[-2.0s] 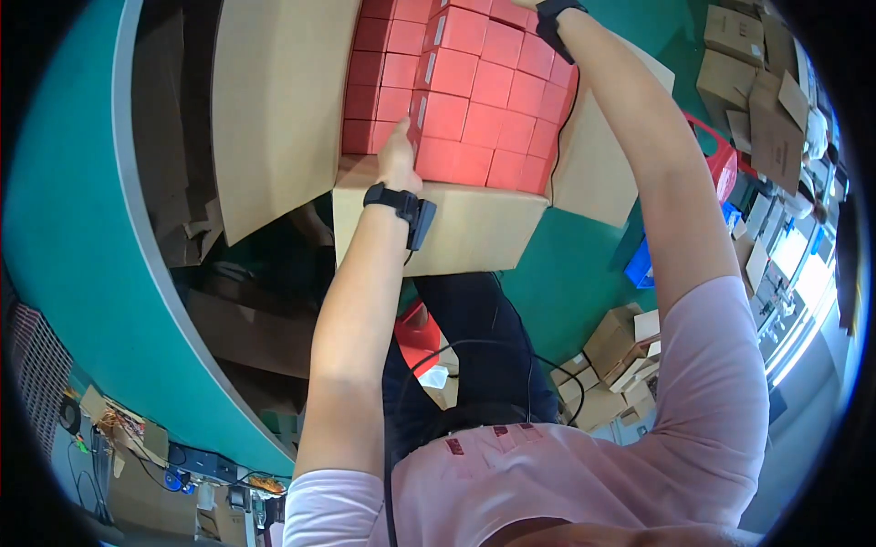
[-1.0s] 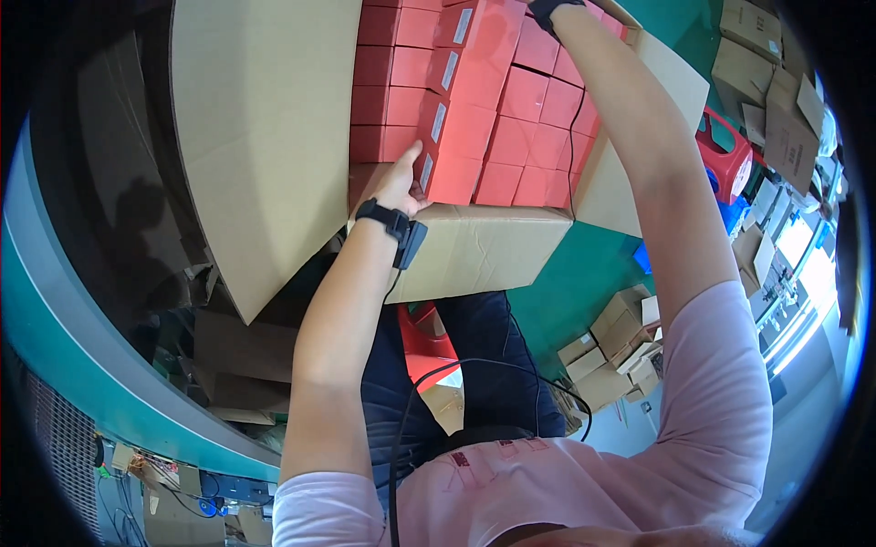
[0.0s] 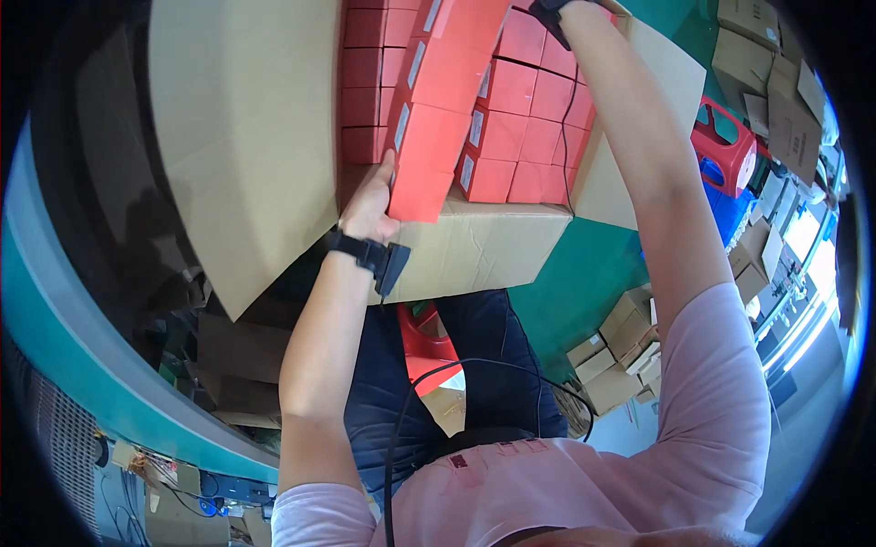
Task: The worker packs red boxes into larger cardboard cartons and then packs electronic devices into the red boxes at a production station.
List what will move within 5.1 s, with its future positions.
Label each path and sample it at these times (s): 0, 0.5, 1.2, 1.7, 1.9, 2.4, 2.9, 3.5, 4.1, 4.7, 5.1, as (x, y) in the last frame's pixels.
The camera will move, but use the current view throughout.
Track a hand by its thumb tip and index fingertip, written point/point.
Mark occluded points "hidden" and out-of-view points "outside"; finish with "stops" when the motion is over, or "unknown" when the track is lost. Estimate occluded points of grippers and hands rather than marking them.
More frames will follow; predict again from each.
row of red boxes: (441, 85) (656, 280) (648, 526) outside outside (264, 539) (243, 510) (260, 507) (243, 503) stops
left hand: (388, 151)/(418, 158) (452, 290)/(470, 279) (585, 467)/(583, 434) (494, 479)/(500, 449) (415, 521)/(432, 482) (302, 517)/(314, 495) (298, 522)/(302, 501) (314, 520)/(309, 505) (314, 489)/(317, 467) (459, 114)/(431, 146) (453, 119)/(451, 144)

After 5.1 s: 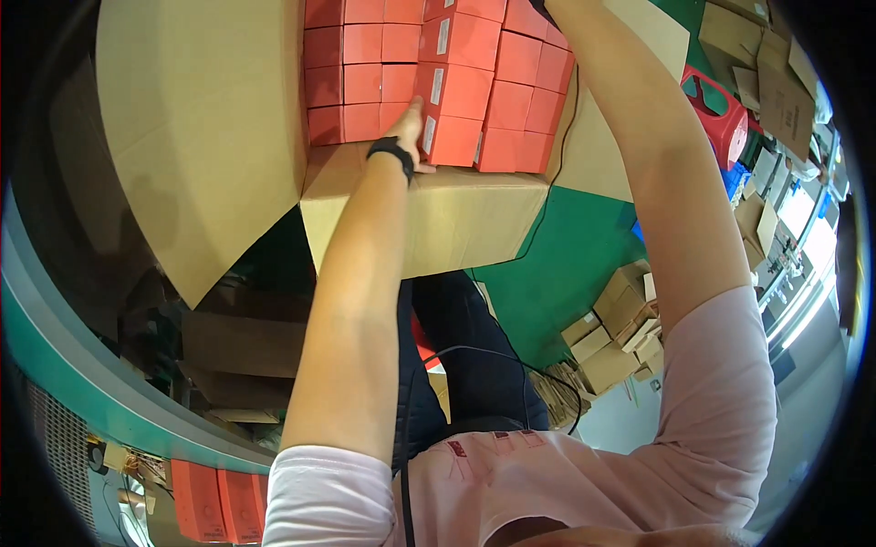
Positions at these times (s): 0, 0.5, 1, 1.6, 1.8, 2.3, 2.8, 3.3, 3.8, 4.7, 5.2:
row of red boxes: (463, 48) (461, 52) (468, 55) (614, 335) outside outside (279, 513) (277, 510) (270, 507) stops
red handheld fan box: hidden hidden hidden hidden hidden outside (227, 532) (214, 529) (212, 513) stops
red plastic stool: (426, 349) (426, 349) (426, 349) (426, 349) (426, 349) (426, 349) (426, 349) (426, 349) (426, 349) (367, 394) (363, 366)
left hand: (421, 92)/(422, 119) (422, 102)/(436, 119) (418, 108)/(440, 126) (462, 292)/(478, 258) (427, 441)/(448, 380) (342, 518)/(351, 487) (314, 519)/(309, 500) (325, 506)/(318, 503) (321, 487)/(318, 467) (356, 404)/(351, 388) (370, 354)/(356, 347)

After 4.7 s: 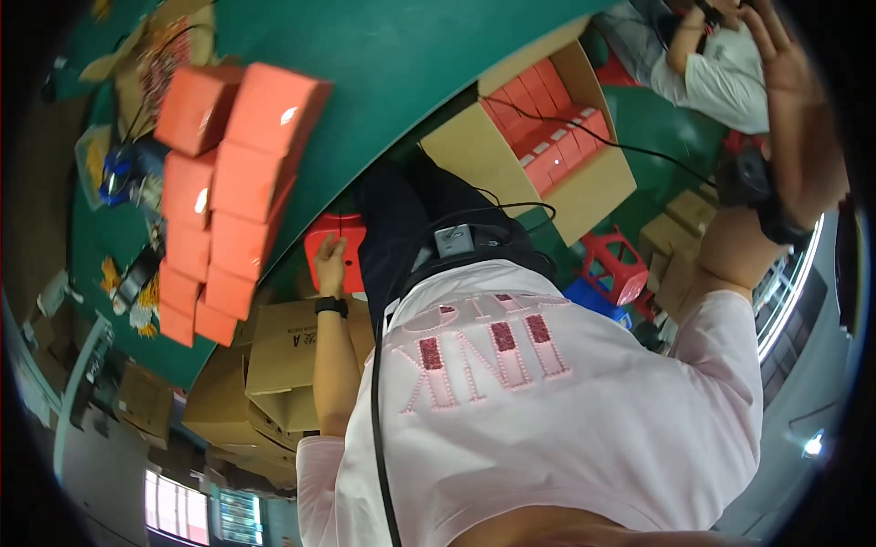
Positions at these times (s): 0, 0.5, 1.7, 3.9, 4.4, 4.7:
red plastic stool: (337, 252) (307, 256) (433, 217) hidden hidden hidden
left hand: (345, 239)/(337, 233) (339, 239)/(326, 229) (357, 180)/(354, 171) (388, 255)/(373, 235) (399, 218)/(399, 206) (406, 237)/(404, 228)

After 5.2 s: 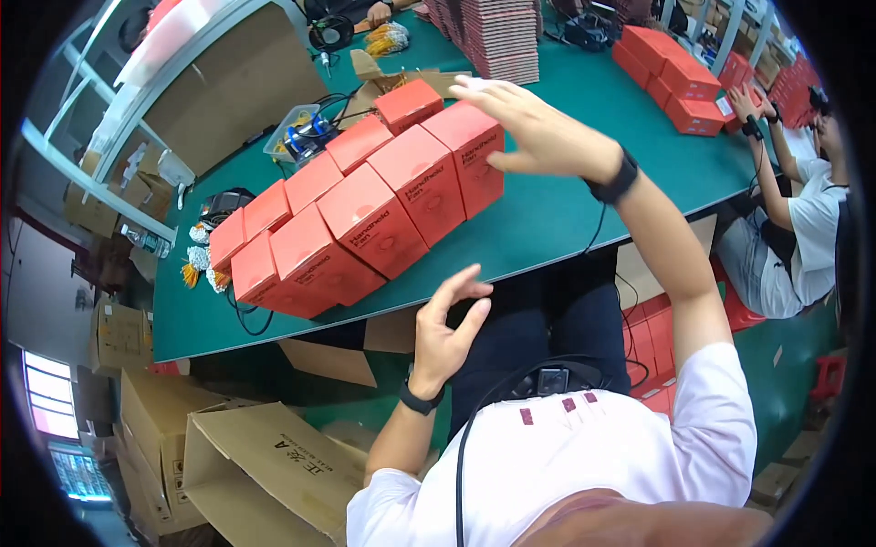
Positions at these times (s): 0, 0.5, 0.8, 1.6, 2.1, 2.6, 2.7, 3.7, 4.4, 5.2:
red handheld fan box: (472, 153) (572, 156) (591, 211) (554, 190) (564, 188) (613, 224) (618, 231) (619, 241) (603, 225) (578, 214)
left hand: (487, 305)/(479, 269) (553, 249)/(535, 216) (535, 176)/(549, 169) (593, 234)/(522, 180) (568, 236)/(551, 150) (622, 274)/(606, 170) (625, 280)/(613, 177) (626, 290)/(634, 195) (613, 270)/(605, 176) (591, 258)/(601, 169)
right hand: (501, 154)/(460, 93) (600, 150)/(607, 124) (612, 275)/(650, 217) (587, 216)/(599, 173) (608, 181)/(596, 160) (637, 212)/(644, 199) (640, 221)/(650, 210) (653, 243)/(658, 239) (648, 220)/(652, 208) (637, 247)/(613, 202)

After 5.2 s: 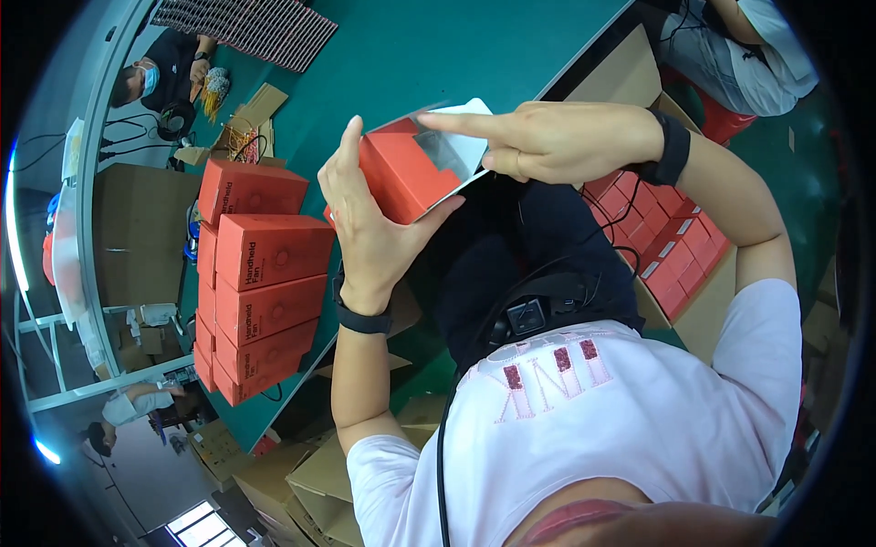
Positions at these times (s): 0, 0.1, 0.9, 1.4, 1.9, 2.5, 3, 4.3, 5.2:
red handheld fan box: (400, 175) (410, 172) (409, 200) (391, 213) (380, 203) (378, 202) (377, 195) (372, 192) (365, 192)
gray handheld fan: hidden hidden hidden hidden hidden hidden hidden (447, 90) (426, 32)
white plastic bag: hidden hidden hidden hidden hidden hidden hidden (446, 86) (425, 30)
left hand: (455, 202)/(369, 123) (457, 199)/(382, 120) (469, 201)/(409, 149) (464, 198)/(405, 153) (442, 203)/(385, 144) (442, 198)/(382, 142) (438, 187)/(376, 136) (448, 138)/(410, 88) (457, 138)/(387, 88)
right hand: (499, 158)/(434, 127) (497, 152)/(440, 124) (504, 192)/(477, 193) (440, 163)/(432, 149) (435, 170)/(439, 165) (433, 162)/(435, 163) (452, 169)/(426, 159) (449, 52)/(446, 41) outside

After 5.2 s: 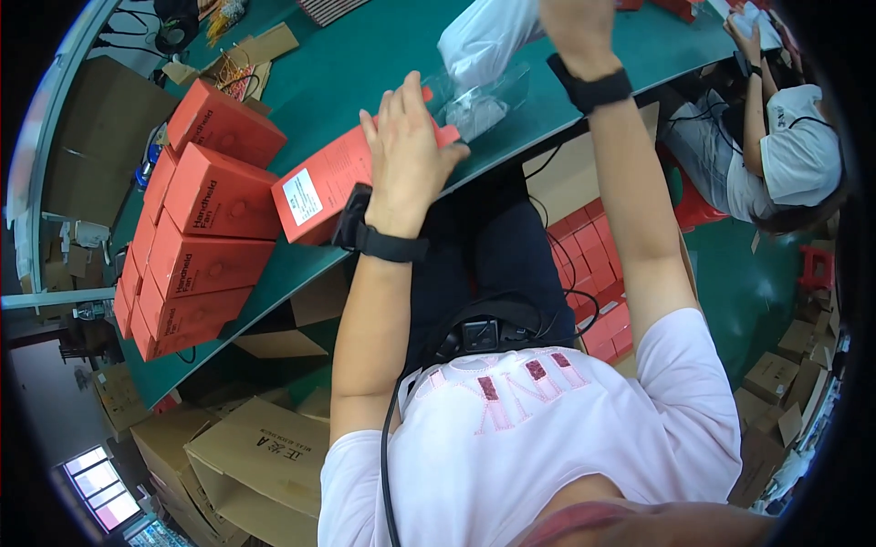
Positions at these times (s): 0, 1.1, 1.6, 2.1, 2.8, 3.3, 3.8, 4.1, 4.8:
gray handheld fan: (486, 38) (401, 235) (423, 232) (448, 225) (441, 240) (439, 244) (447, 236) (438, 144) (460, 161)
white plastic bag: (486, 36) (402, 231) (424, 229) (394, 216) (385, 202) (382, 194) (377, 190) (412, 139) (438, 154)
left hand: (459, 149)/(414, 75) (282, 262)/(326, 215) (329, 236)/(354, 175) (256, 196)/(294, 176) (321, 177)/(364, 155) (310, 165)/(354, 148) (317, 163)/(368, 139) (493, 213)/(470, 154) (447, 144)/(456, 123)
right hand: outside (518, 226)/(496, 212) (513, 193)/(502, 180) (495, 283)/(484, 236) (471, 251)/(445, 239) (481, 299)/(488, 198) (486, 287)/(510, 194) (528, 186)/(551, 114) (629, 220)/(654, 143)

